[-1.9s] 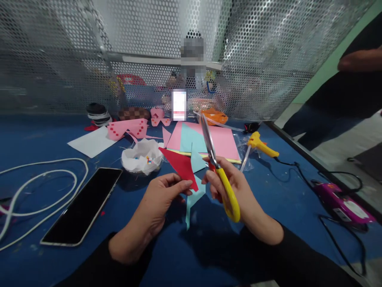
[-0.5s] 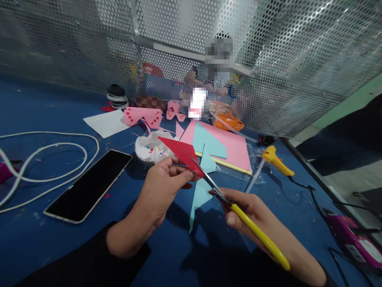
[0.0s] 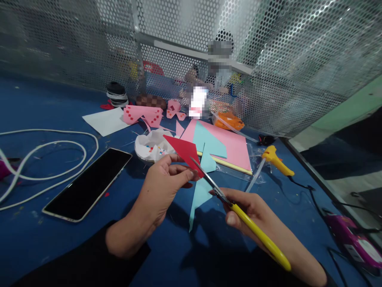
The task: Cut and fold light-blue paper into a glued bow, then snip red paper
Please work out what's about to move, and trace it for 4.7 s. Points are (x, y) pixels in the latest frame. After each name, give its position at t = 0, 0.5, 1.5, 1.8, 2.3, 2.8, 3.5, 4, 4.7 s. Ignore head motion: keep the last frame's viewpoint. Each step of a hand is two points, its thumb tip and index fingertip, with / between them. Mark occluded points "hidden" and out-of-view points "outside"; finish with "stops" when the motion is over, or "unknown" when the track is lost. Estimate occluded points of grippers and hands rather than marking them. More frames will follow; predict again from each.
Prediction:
left hand: (199, 170)/(191, 160) (199, 170)/(191, 161) (194, 163)/(191, 169) (193, 163)/(192, 169) (195, 166)/(195, 170) (195, 166)/(195, 170) (193, 161)/(191, 167) (193, 160)/(192, 165) (196, 165)/(195, 169)
right hand: (222, 216)/(208, 207) (220, 217)/(208, 207) (220, 217)/(220, 216) (222, 221)/(220, 215) (226, 227)/(219, 213) (221, 219)/(222, 215) (218, 218)/(216, 213) (224, 225)/(214, 212) (222, 222)/(214, 210)

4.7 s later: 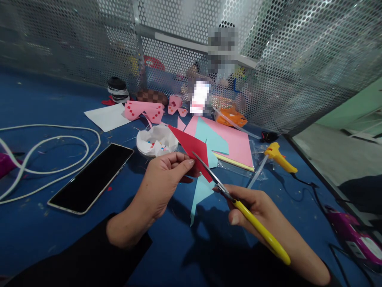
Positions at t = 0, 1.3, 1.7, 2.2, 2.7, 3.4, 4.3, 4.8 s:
red paper triangle: (194, 149) (194, 149) (196, 151) (196, 151) (195, 151) (196, 152) (201, 156) (200, 157)
left hand: (197, 160)/(197, 164) (195, 157)/(194, 163) (196, 159)/(197, 164) (197, 159)/(197, 164) (192, 152)/(190, 158) (193, 154)/(192, 159) (198, 159)/(197, 163) (193, 153)/(190, 158)
right hand: (223, 217)/(215, 205) (233, 226)/(215, 203) (225, 221)/(216, 206) (221, 213)/(212, 205) (220, 216)/(214, 207) (228, 227)/(214, 204) (220, 218)/(213, 207) (219, 218)/(214, 207)

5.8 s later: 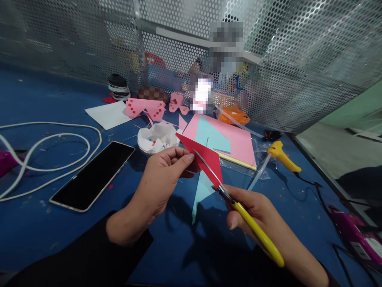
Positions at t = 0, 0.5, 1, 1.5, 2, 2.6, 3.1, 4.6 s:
thin red paper strip: hidden hidden (201, 179) (202, 182) (212, 180) (214, 181) (214, 182) (202, 183)
left hand: (198, 155)/(196, 159) (197, 152)/(195, 159) (195, 151)/(192, 155) (193, 151)/(189, 154) (196, 155)/(194, 159) (200, 158)/(199, 162) (195, 153)/(195, 160) (193, 151)/(194, 159)
right hand: (225, 220)/(218, 209) (222, 218)/(216, 207) (223, 221)/(217, 208) (230, 226)/(218, 209) (221, 220)/(212, 200) (219, 216)/(210, 199) (221, 220)/(210, 198) (215, 214)/(211, 200)

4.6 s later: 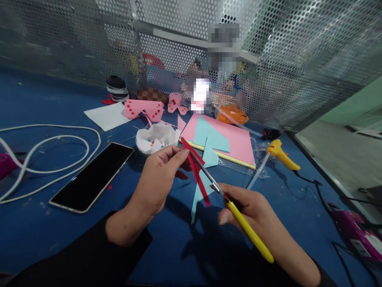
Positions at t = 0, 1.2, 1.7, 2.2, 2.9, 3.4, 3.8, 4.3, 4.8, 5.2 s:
red paper triangle: (196, 159) (194, 159) (196, 153) (196, 155) (192, 154) (188, 148) (191, 151) (199, 147) (201, 161) (198, 160)
thin red paper strip: (200, 183) (206, 181) (206, 180) (207, 179) (201, 173) (197, 162) (199, 167) (202, 172) stops
right hand: (213, 213)/(209, 200) (226, 222)/(210, 207) (226, 230)/(209, 202) (219, 222)/(207, 200) (221, 230)/(207, 190) (217, 220)/(212, 199) (219, 224)/(209, 196) (232, 233)/(210, 201) (219, 223)/(207, 197) (219, 224)/(210, 202)

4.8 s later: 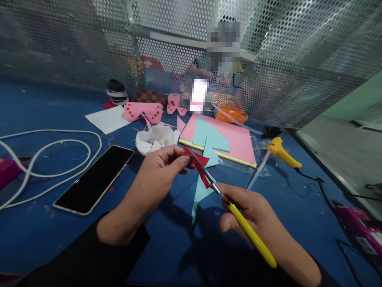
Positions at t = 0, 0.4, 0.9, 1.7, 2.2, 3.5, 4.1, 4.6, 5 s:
yellow and red handled scissors: (229, 204) (229, 204) (228, 204) (245, 186) (231, 190) (215, 202) (216, 203) (221, 186) (231, 201)
red paper triangle: (201, 161) (198, 160) (197, 161) (181, 172) stops
thin red paper strip: (202, 174) (201, 174) (203, 176) (212, 190) (175, 197) (163, 193) (160, 197) (165, 195) (166, 205)
left hand: (195, 157)/(196, 160) (194, 156)/(195, 159) (195, 156)/(197, 159) (207, 169)/(198, 168) (187, 162)/(189, 167) (181, 169)/(182, 174) (184, 170)/(180, 175) (182, 164)/(179, 161) (183, 166)/(179, 161)
right hand: (218, 223)/(207, 197) (218, 223)/(210, 202) (215, 219)/(210, 200) (219, 189)/(217, 174) (214, 205)/(208, 178) (204, 211)/(204, 181) (204, 212)/(206, 185) (214, 190)/(218, 172) (221, 204)/(225, 182)

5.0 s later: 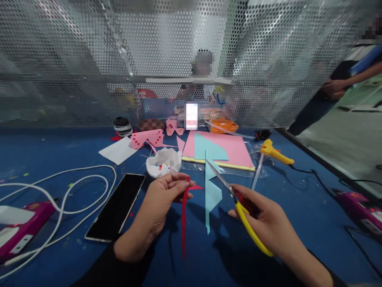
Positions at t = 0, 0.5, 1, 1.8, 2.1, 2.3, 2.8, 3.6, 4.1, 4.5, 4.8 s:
yellow and red handled scissors: (237, 204) (258, 223) (253, 221) (254, 252) (250, 220) (251, 220) (224, 185) (185, 179) stops
thin red paper strip: (184, 217) (195, 199) (203, 208) (192, 199) (146, 205) (149, 162) (151, 158) (161, 155) stops
left hand: (192, 181)/(188, 177) (195, 176)/(189, 171) (202, 175)/(196, 170) (205, 203)/(203, 199) (167, 182)/(167, 187) (152, 163)/(151, 166) (152, 160)/(151, 163) (161, 155)/(161, 161) (161, 156)/(160, 162) (164, 156)/(162, 162) (164, 155)/(164, 161)
right hand: (230, 209)/(230, 188) (261, 232)/(263, 216) (256, 227)/(259, 223) (198, 192)/(200, 199) (242, 216)/(236, 199) (269, 241)/(253, 216) (210, 197)/(207, 178) (181, 190)/(178, 178) (178, 187)/(177, 187) (179, 186)/(180, 187) (181, 187)/(180, 185)

